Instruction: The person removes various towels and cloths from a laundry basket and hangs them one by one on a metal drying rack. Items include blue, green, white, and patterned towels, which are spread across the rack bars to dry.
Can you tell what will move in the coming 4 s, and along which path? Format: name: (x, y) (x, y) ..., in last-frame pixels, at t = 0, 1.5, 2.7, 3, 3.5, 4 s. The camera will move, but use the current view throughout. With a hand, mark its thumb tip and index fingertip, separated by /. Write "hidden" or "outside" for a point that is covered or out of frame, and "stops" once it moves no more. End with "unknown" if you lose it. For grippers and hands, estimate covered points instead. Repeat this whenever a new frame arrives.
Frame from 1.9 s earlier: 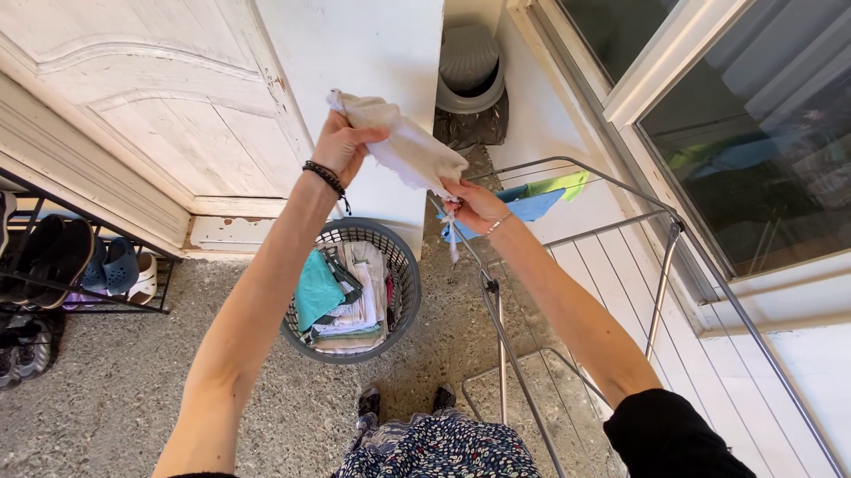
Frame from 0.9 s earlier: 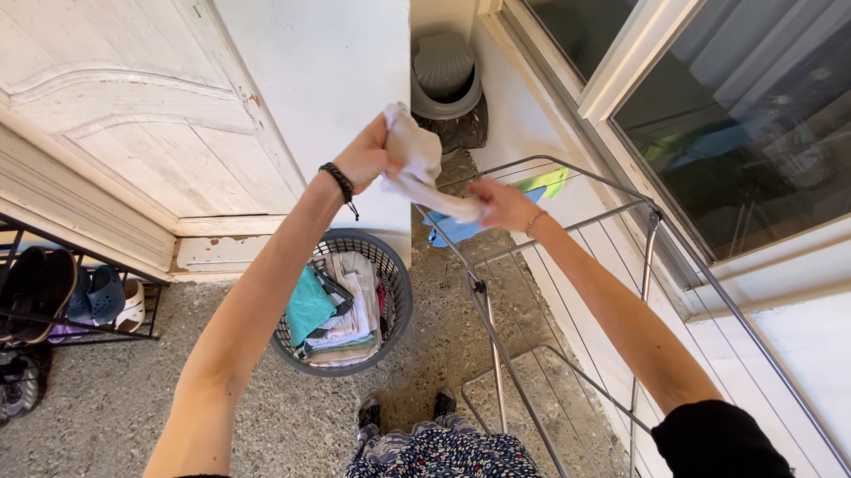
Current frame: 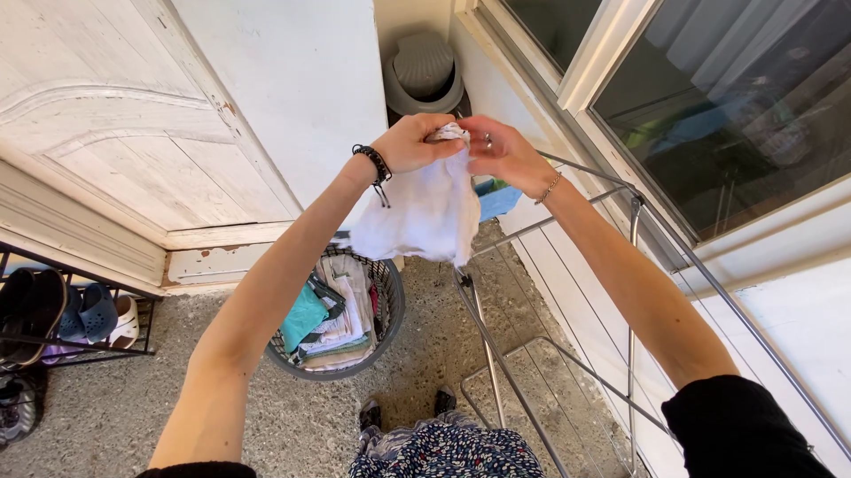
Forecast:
small off-white cloth: (423, 202) (471, 149) (450, 167) (448, 172) (443, 189) (443, 197)
left hand: (466, 146)/(458, 146) (440, 143)/(436, 136) (414, 169)/(415, 163) (419, 187)/(419, 176) (417, 188)/(411, 186) (411, 206)/(409, 210)
right hand: (466, 171)/(453, 125) (510, 128)/(506, 121) (478, 152)/(480, 151) (471, 161)/(471, 157) (459, 170)/(464, 172) (472, 184)/(464, 185)

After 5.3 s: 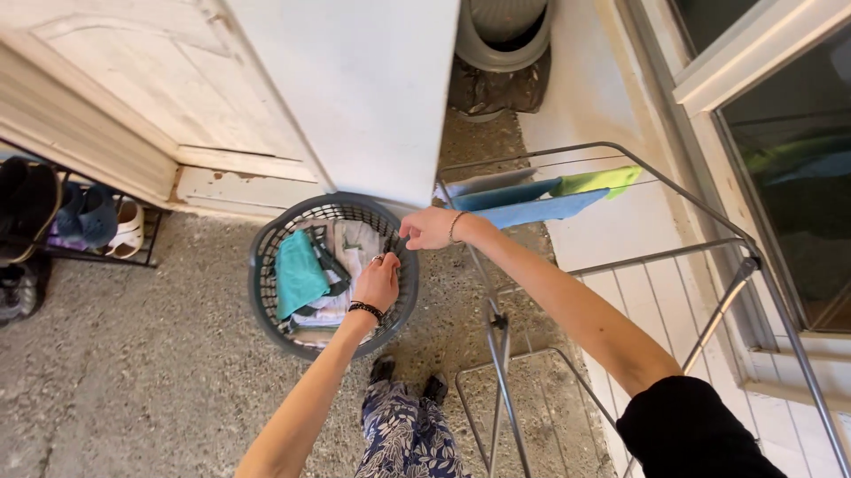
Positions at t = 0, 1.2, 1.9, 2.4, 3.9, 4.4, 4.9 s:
teal cloth: (298, 272) (303, 253) (288, 241) (300, 162) (613, 97) (566, 122) (549, 123)
left hand: (392, 268)/(396, 267) (296, 244)/(289, 220) (264, 252)/(266, 241) (224, 120)/(243, 108) (524, 87)/(529, 79) (492, 128)/(490, 118) (478, 134)/(469, 127)
right hand: (406, 248)/(403, 238) (313, 221)/(297, 209) (306, 233)/(309, 230) (313, 155)/(344, 138) (775, 43)/(746, 19) (659, 107)/(641, 94) (621, 93)/(611, 87)

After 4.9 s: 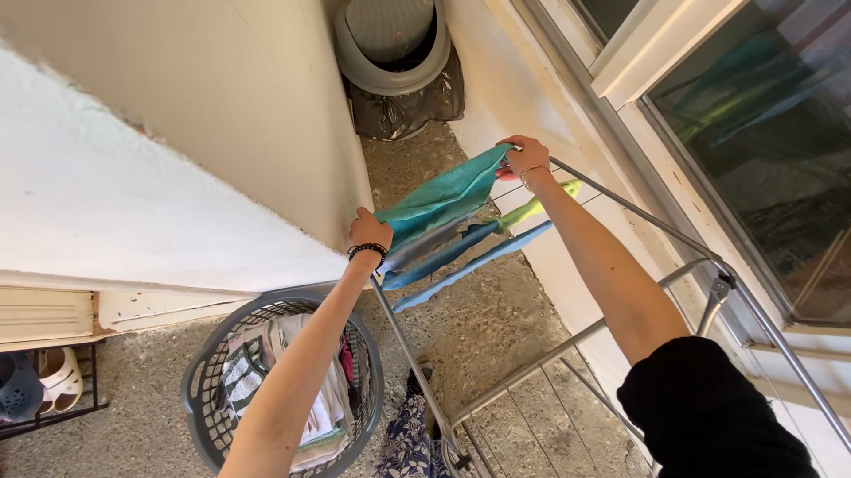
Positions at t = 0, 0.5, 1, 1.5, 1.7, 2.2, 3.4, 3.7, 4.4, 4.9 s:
teal cloth: (445, 197) (429, 190) (429, 209) (427, 217) (439, 198) stops
white towel: (323, 412) (323, 412) (323, 412) (323, 412) (323, 412) (323, 412) (319, 388) (316, 395) (236, 404) (198, 439)
left hand: (380, 223)/(369, 218) (381, 220)/(358, 195) (375, 231)/(372, 237) (383, 253)/(381, 253) (393, 271)/(395, 273) (354, 376)/(357, 371) (304, 411)/(308, 402) (292, 414)/(292, 398) (199, 387)/(186, 358) (132, 404)/(101, 399)
right hand: (505, 151)/(493, 147) (453, 152)/(467, 132) (473, 191)/(463, 183) (465, 197)/(462, 198) (463, 234)/(463, 232) (385, 347)/(383, 334) (312, 397)/(327, 382) (303, 386)/(314, 366) (170, 431)/(164, 428) (265, 421)/(252, 389)

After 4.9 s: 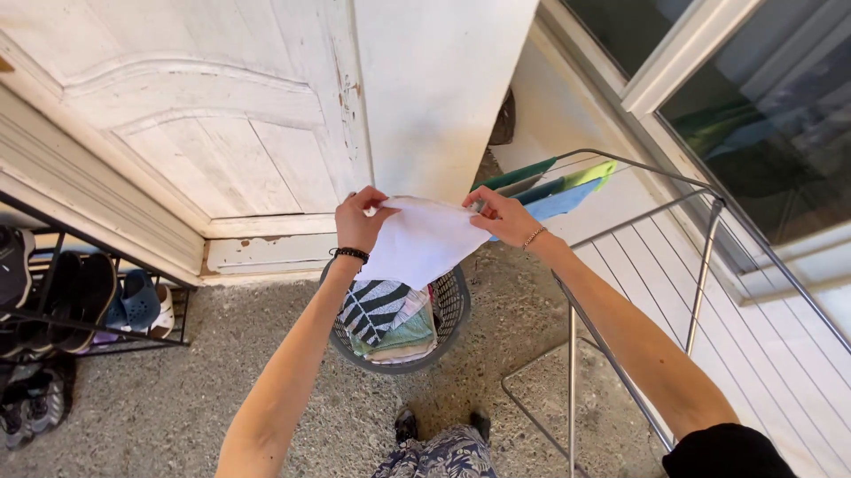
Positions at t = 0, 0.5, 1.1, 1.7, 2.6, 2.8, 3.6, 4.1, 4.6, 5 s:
white towel: (420, 240) (479, 286) (600, 356) (612, 385) (732, 403) (760, 453) (845, 385) (805, 350) (848, 386) (757, 342)
left hand: (397, 209)/(385, 202) (471, 193)/(462, 189) (607, 246)/(591, 245) (622, 323)/(605, 310) (611, 264)/(595, 271) (733, 338)/(671, 308) outside outside outside (821, 320)/(820, 298)
right hand: (473, 221)/(466, 206) (526, 252)/(525, 242) (613, 335)/(598, 342) (684, 291)/(674, 285) outside outside (620, 388)/(622, 391) (750, 395)/(745, 392) (821, 435)/(832, 396) (684, 393)/(702, 366)

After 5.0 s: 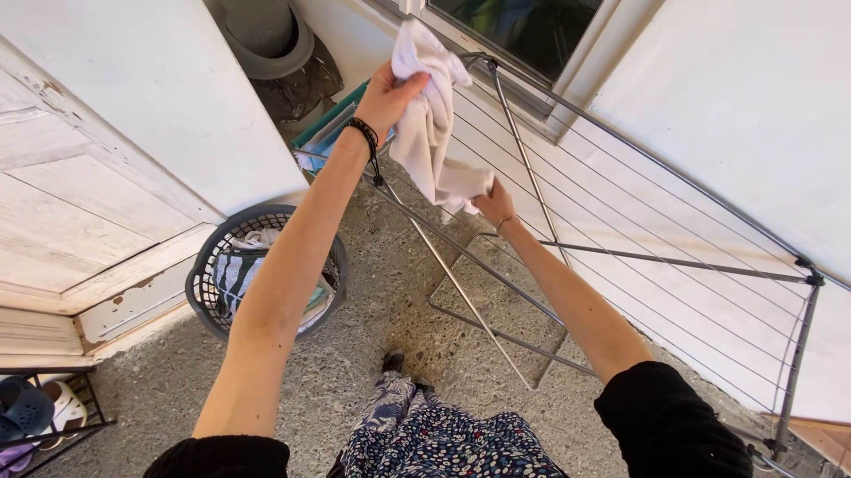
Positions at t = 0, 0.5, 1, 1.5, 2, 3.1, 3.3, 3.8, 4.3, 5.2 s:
white towel: (431, 122) (429, 153) (421, 186) (422, 191) (426, 193) (420, 224) (419, 218) (430, 229) (413, 226) (429, 221)
left hand: (430, 78)/(430, 64) (434, 105)/(435, 90) (447, 157)/(449, 143) (391, 192)/(408, 144) (367, 122)/(355, 102) (398, 195)/(398, 169) (398, 194)/(400, 178) (400, 179)/(392, 180) (378, 166)/(369, 169) (382, 143)/(378, 146)
right hand: (471, 201)/(479, 175) (448, 217)/(444, 225) (445, 235)/(449, 231) (464, 185)/(461, 171) (485, 193)/(496, 166) (476, 242)/(471, 224) (455, 235)/(464, 230) (490, 265)/(490, 278) (476, 242)/(488, 257) (501, 228)/(502, 230)

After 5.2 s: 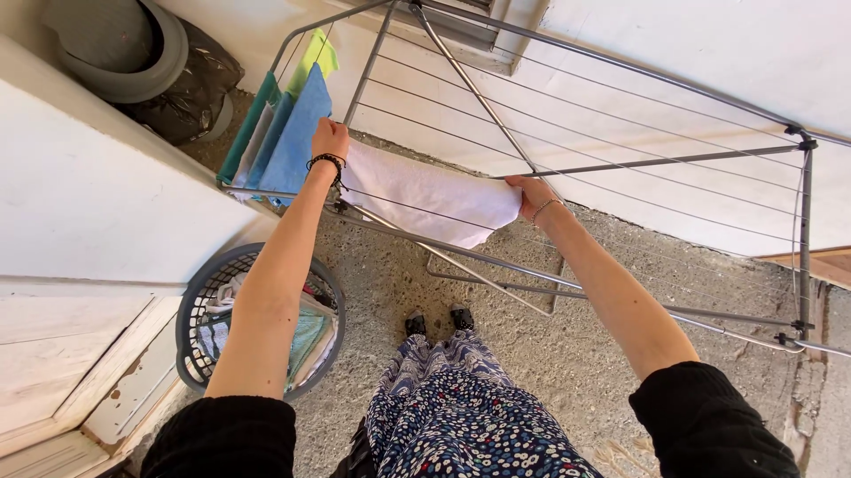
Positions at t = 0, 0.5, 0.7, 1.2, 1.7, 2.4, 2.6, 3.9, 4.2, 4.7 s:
crumpled white cloth: hidden hidden hidden hidden hidden (305, 344) (305, 344) (299, 326) (295, 329) (254, 343)
left hand: (340, 128)/(336, 131) (346, 155)/(352, 149) (349, 156)/(355, 151) (357, 155)/(356, 147) (352, 153)/(356, 154) (285, 278)/(290, 271) (283, 329)/(284, 323) (297, 346)/(296, 339) (289, 353)/(291, 345) (243, 356)/(242, 351)
right hand: (506, 177)/(506, 178) (519, 197)/(529, 188) (521, 197)/(534, 191) (527, 204)/(536, 196) (529, 212)/(533, 207) (428, 227)/(422, 222) (373, 280)/(366, 276) (303, 328)/(299, 316) (299, 324)/(299, 310) (251, 328)/(246, 317)

